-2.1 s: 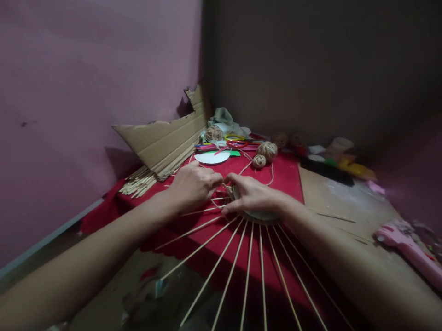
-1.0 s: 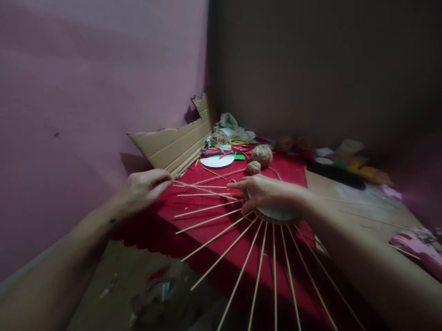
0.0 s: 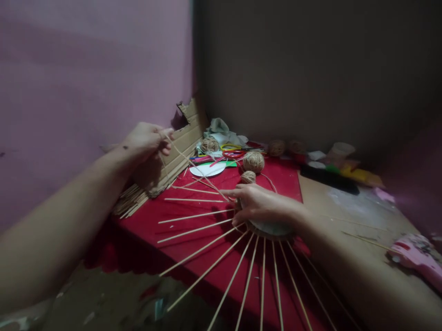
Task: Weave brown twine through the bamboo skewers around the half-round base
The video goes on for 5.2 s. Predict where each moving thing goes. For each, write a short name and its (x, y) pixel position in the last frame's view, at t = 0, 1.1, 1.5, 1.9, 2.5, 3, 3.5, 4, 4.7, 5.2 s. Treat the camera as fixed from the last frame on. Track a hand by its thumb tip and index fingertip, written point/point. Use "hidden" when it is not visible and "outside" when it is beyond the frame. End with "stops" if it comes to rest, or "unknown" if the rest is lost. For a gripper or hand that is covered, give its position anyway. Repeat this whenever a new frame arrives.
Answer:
half-round base with bamboo skewers: (268, 222) (251, 220) (251, 213) (252, 207) (253, 207) (255, 209) (254, 202) (255, 200) (259, 205) (260, 205)
strand of brown twine: (190, 163) (274, 187) (265, 178) (267, 183) (256, 85) (229, 175) (253, 180) (258, 185) (262, 199) (253, 226)
small ball of brown twine: (249, 178) (254, 176) (288, 160) stops
large ball of brown twine: (253, 163) (253, 163) (265, 150) (277, 156) (278, 148) stops
left hand: (173, 128)/(174, 137) (257, 183)/(259, 179) (265, 152)/(270, 139) (281, 165)/(277, 150) (275, 80)/(258, 87) (225, 158)/(225, 162) (225, 209)/(225, 210) (229, 211)/(230, 207) (249, 218)/(253, 219) (251, 218)/(250, 223)
right hand: (234, 223)/(219, 190) (217, 218)/(219, 205) (220, 213)/(221, 200) (222, 205)/(221, 192) (223, 206)/(220, 190) (225, 201)/(228, 203) (249, 199)/(253, 209) (265, 196)/(264, 203) (267, 207)/(265, 214) (255, 251)/(251, 254)

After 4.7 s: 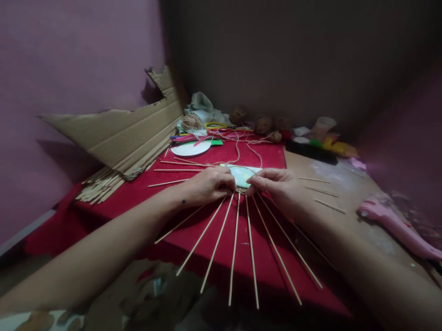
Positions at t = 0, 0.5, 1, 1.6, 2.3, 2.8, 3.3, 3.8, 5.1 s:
strand of brown twine: (246, 170) (236, 195) (252, 211) (239, 185) (253, 177) (277, 178) (264, 212) (247, 255) (222, 288)
right hand: (251, 177)/(249, 184) (238, 218)/(235, 222) (268, 193)/(253, 172) (254, 212)/(242, 212) (258, 200)/(257, 202) (319, 180)/(294, 172) unknown

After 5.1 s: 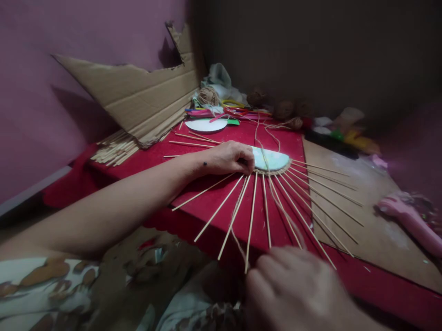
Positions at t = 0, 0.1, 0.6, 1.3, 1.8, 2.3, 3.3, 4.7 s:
strand of brown twine: (242, 256) (279, 216) (314, 170) (296, 186) (296, 195) (273, 203) (273, 257) (325, 163)
left hand: (248, 173)/(250, 175) (249, 173)/(251, 173) (250, 173)/(253, 170) (255, 172)/(256, 173) (266, 177)/(262, 179) (265, 178)/(263, 179) (264, 179)/(261, 181) (268, 168)/(267, 169)
right hand: (254, 277)/(262, 302) (305, 234)/(314, 260) (369, 164)/(369, 180) (307, 194)/(305, 187) (312, 203)/(310, 212) (291, 238)/(281, 238) (297, 299)/(296, 323) (283, 171)/(280, 173)

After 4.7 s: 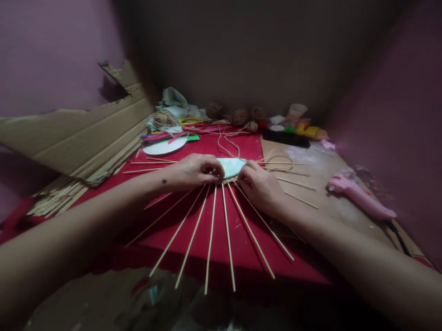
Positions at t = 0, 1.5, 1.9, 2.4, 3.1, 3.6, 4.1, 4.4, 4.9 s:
strand of brown twine: (273, 162) (286, 207) (296, 198) (293, 182) (265, 156) (265, 157) (269, 154) (270, 149) (287, 165)
left hand: (222, 179)/(224, 179) (236, 184)/(238, 182) (235, 184)/(237, 183) (236, 185)/(238, 184) (232, 169)/(230, 155) (235, 178)/(241, 154) (240, 171)/(243, 165) (242, 175)/(240, 173) (241, 179)/(240, 177)
right hand: (239, 177)/(239, 179) (304, 266)/(313, 288) (305, 254)/(314, 277) (317, 176)/(316, 183) (279, 150)/(277, 150) (277, 151)/(276, 152) (278, 151)/(279, 153) (280, 146)/(285, 150) (294, 204)/(299, 212)

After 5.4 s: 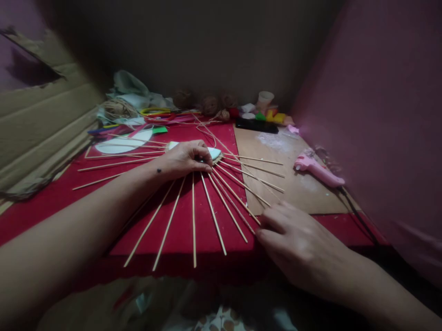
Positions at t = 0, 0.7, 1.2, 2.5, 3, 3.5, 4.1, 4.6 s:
half-round base with bamboo skewers: (195, 154) (196, 154) (193, 153) (196, 153) (206, 148) stops
strand of brown twine: (245, 184) (264, 193) (245, 142) (250, 136) (250, 134) (251, 139) (257, 138) (248, 132)
left hand: (214, 170)/(211, 168) (214, 170)/(211, 168) (214, 169)/(214, 168) (211, 166)/(225, 142) (206, 161)/(231, 143) (215, 165)/(228, 150) (219, 165)/(227, 152) (220, 165)/(227, 155)
right hand: (267, 237)/(269, 253) (284, 202)/(281, 209) (260, 133)/(256, 136) (264, 129)/(260, 131) (264, 127)/(260, 130) (266, 133)/(260, 136) (275, 134)/(268, 135) (234, 159)/(232, 163)

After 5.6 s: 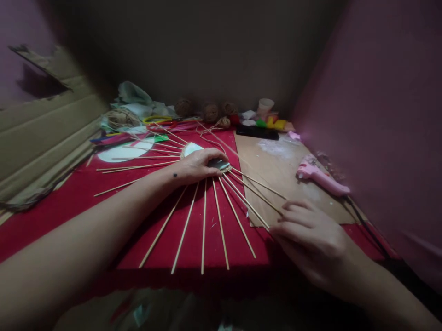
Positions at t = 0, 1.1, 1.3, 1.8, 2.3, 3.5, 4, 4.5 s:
strand of brown twine: (252, 198) (260, 200) (270, 200) (267, 153) (251, 155) (230, 148) (253, 161) (273, 176)
left hand: (223, 174)/(228, 163) (224, 174)/(229, 163) (224, 174)/(228, 163) (226, 173)/(233, 171) (226, 172)/(232, 168) (227, 171)/(235, 171) stops
right hand: (281, 233)/(270, 242) (290, 242)/(290, 257) (297, 225)/(297, 236) (284, 142)/(280, 146) (264, 143)/(258, 142) (241, 164)/(240, 165) (275, 169)/(273, 177) (305, 204)/(307, 221)

